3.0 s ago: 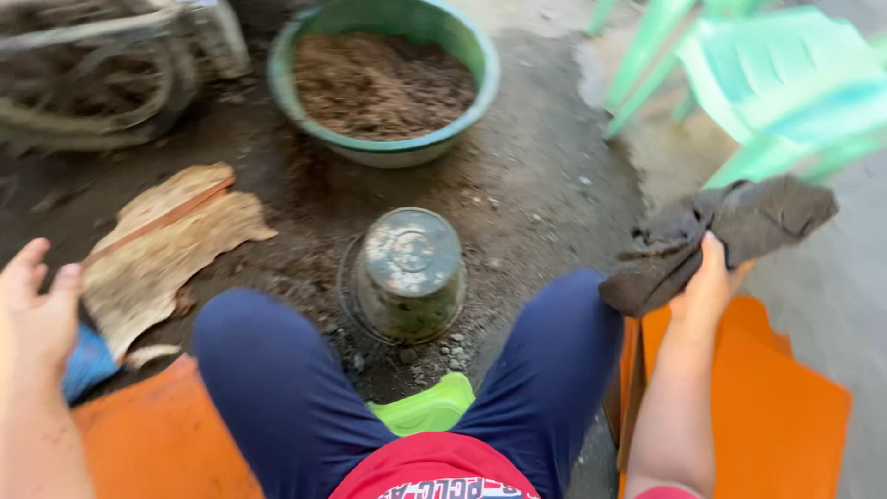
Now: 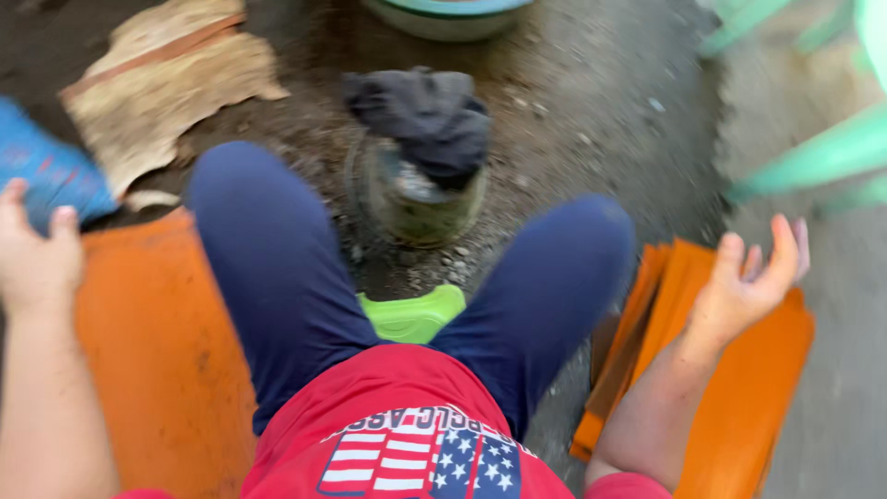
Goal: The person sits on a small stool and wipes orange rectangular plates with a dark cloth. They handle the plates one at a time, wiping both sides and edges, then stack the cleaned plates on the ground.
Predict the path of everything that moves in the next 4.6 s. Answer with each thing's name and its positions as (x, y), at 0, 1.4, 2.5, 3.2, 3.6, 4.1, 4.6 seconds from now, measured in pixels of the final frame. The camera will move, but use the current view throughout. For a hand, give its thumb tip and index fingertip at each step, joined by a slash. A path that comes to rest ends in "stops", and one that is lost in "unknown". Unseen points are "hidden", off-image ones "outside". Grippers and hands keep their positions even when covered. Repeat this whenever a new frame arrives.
dark cloth: (423, 122) (226, 84) (342, 24) (619, 78) (558, 148) (365, 144) (605, 151)
orange rectangular plate: (159, 367) (172, 345) hidden (159, 46) (404, 158) (413, 156) (410, 146)
left hand: (71, 232)/(26, 213) (124, 475)/(118, 496) unknown
right hand: (719, 249)/(765, 231) (237, 80)/(192, 72) outside (632, 92)/(661, 47) (573, 149)/(587, 104) (340, 181)/(314, 154) (616, 123)/(614, 106)

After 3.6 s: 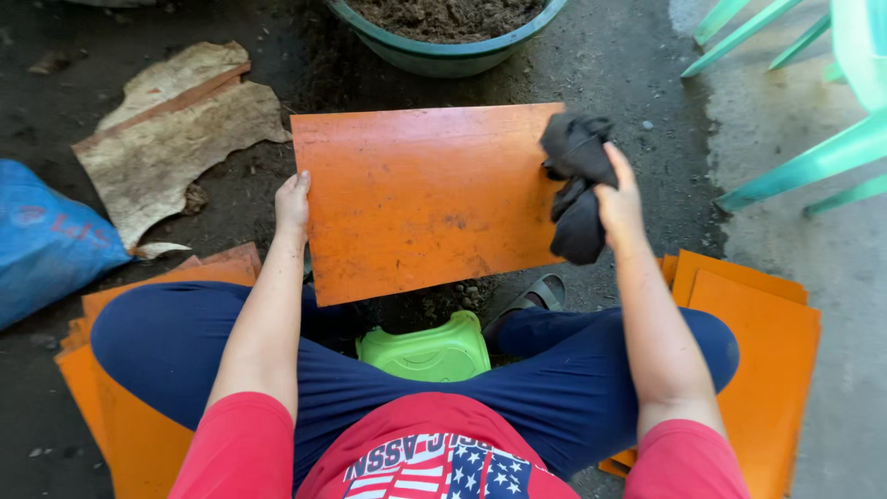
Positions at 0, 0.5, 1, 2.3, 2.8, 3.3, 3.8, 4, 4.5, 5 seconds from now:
dark cloth: (577, 183) (392, 189) (616, 181) (595, 206) (480, 178) (453, 151) (584, 150) (644, 167) (458, 192) (385, 221)
orange rectangular plate: (432, 201) (438, 198) (433, 188) (424, 182) (430, 195) (434, 199) (435, 204) (446, 205) (454, 188) (453, 189)
left hand: (304, 157)/(318, 159) (309, 183)/(316, 194) (307, 181)/(314, 188) (316, 206)/(298, 201) (306, 191)/(301, 197) (320, 205)/(305, 220) (323, 205)/(305, 222) (329, 194)/(312, 208) (339, 237)/(320, 233) (346, 255)/(340, 247)
right hand: (594, 184)/(604, 143) (372, 226)/(346, 203) (626, 156)/(622, 141) (599, 218)/(596, 192) (475, 197)/(450, 186) (427, 172)/(409, 155) (589, 129)/(588, 115) (664, 136)/(668, 122) (482, 184)/(448, 167) (361, 248)/(341, 229)

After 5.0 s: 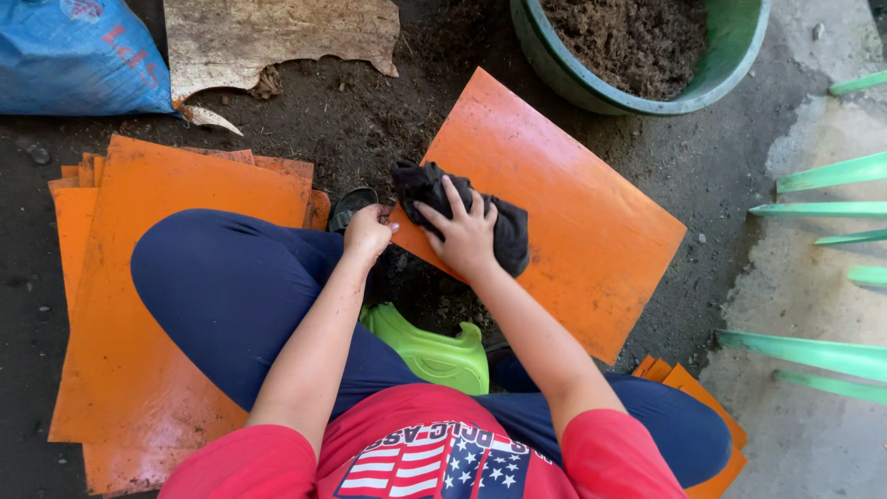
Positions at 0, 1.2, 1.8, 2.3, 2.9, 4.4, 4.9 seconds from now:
dark cloth: (460, 215) (529, 92) (621, 165) (462, 185) (603, 237) (446, 237) (588, 270)
orange rectangular plate: (534, 215) (554, 215) (554, 210) (558, 220) (553, 205) (568, 199) (558, 200)
left hand: (399, 223)/(395, 211) (403, 230)/(397, 224) (406, 232)/(405, 219) (407, 230)/(405, 215) (411, 229)/(416, 223) (361, 189)/(406, 194) (428, 186)/(426, 192)
right hand: (427, 232)/(420, 204) (499, 78)/(490, 61) (612, 141)/(611, 127) (437, 179)/(429, 155) (584, 222)/(591, 200) (429, 241)/(414, 223) (564, 263)/(559, 242)

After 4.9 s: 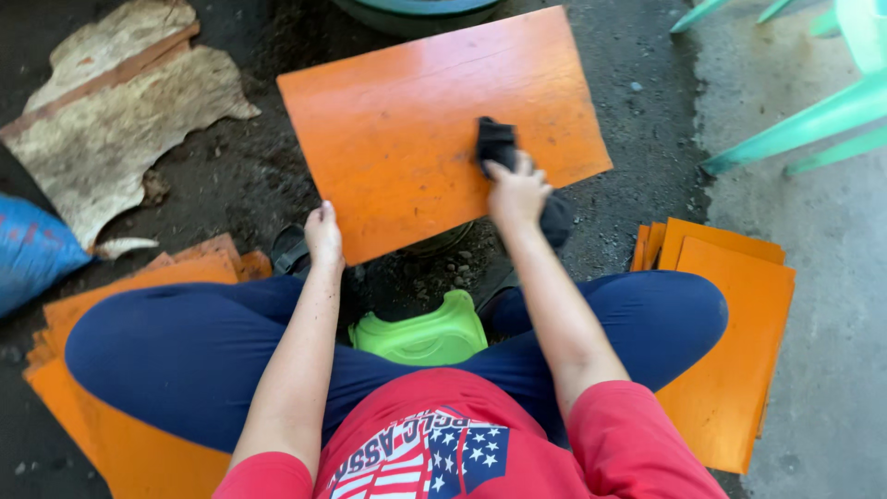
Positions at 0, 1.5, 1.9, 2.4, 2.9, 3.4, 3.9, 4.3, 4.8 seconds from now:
dark cloth: (516, 177) (602, 123) (622, 97) (635, 128) outside outside (513, 7) (722, 31) (569, 159)
orange rectangular plate: (443, 132) (446, 150) (453, 73) (465, 57) (425, 57) (419, 61) (428, 62) (447, 70) (449, 67)
left hand: (329, 190)/(336, 196) (287, 90)/(284, 108) outside outside outside outside/(202, 10) outside/(198, 10) outside/(195, 3) outside/(198, 9)
right hand: (490, 185)/(475, 169) (598, 73)/(596, 67) (650, 44)/(643, 40) (667, 104)/(690, 82) outside outside (486, 4)/outside outside (610, 111)/(613, 95)

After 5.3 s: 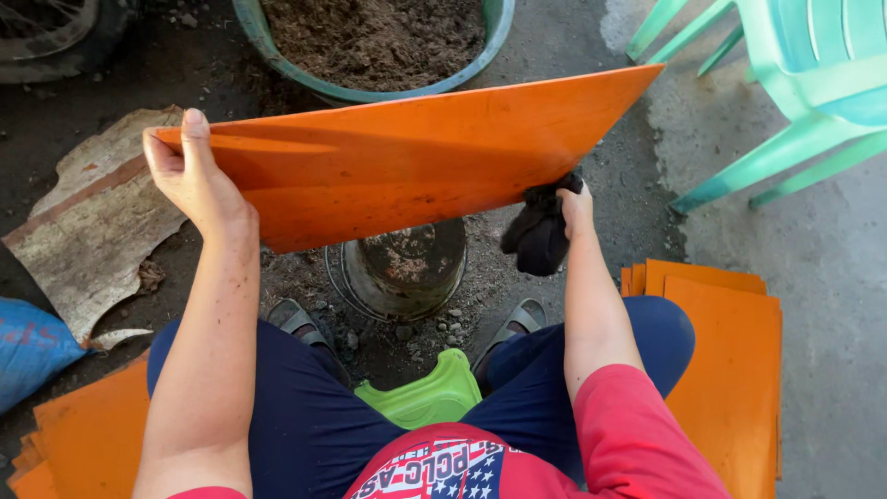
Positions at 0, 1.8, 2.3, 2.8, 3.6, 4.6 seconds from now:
dark cloth: (541, 226) (616, 69) (488, 248) (576, 193) (539, 239) (593, 254)
orange rectangular plate: (405, 159) hidden hidden (420, 75) (397, 160) (411, 220)
right hand: (559, 184)/(561, 167) (653, 11)/outside (492, 206)/(497, 186) (617, 174)/(601, 149) (553, 196)/(555, 184) (628, 220)/(611, 201)

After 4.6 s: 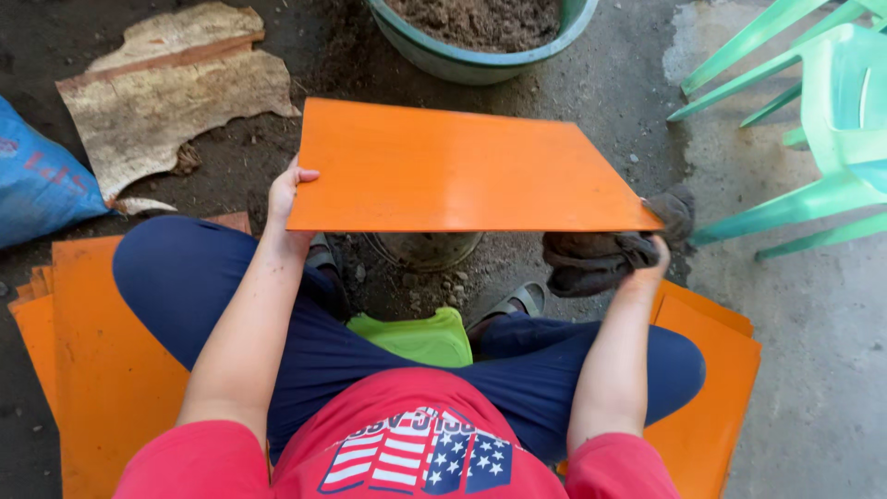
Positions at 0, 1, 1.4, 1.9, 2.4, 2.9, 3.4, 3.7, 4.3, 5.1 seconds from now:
dark cloth: (610, 252) (491, 176) (380, 194) (579, 191) (626, 205) (480, 218) (633, 206) (403, 180) (569, 144) (520, 156)
orange rectangular plate: (457, 169) (439, 177) (440, 175) (427, 178) (433, 175) (430, 170) (435, 177) (438, 180) (424, 191) (455, 171)
left hand: (308, 172)/(319, 138) (309, 150)/(280, 150) (319, 186)/(320, 186) (309, 199)/(309, 195) (314, 179)/(314, 177) (319, 168)/(320, 165) (323, 167)/(320, 167) (321, 173)/(313, 173) (321, 184)/(318, 183) (298, 199)/(311, 200)
right hand: (651, 227)/(640, 206) (487, 149)/(511, 110) (365, 208)/(349, 177) (562, 193)/(578, 167) (632, 196)/(631, 181) (469, 230)/(459, 218) (634, 197)/(633, 178) (397, 182)/(383, 175) (555, 139)/(550, 123) (526, 141)/(522, 114)

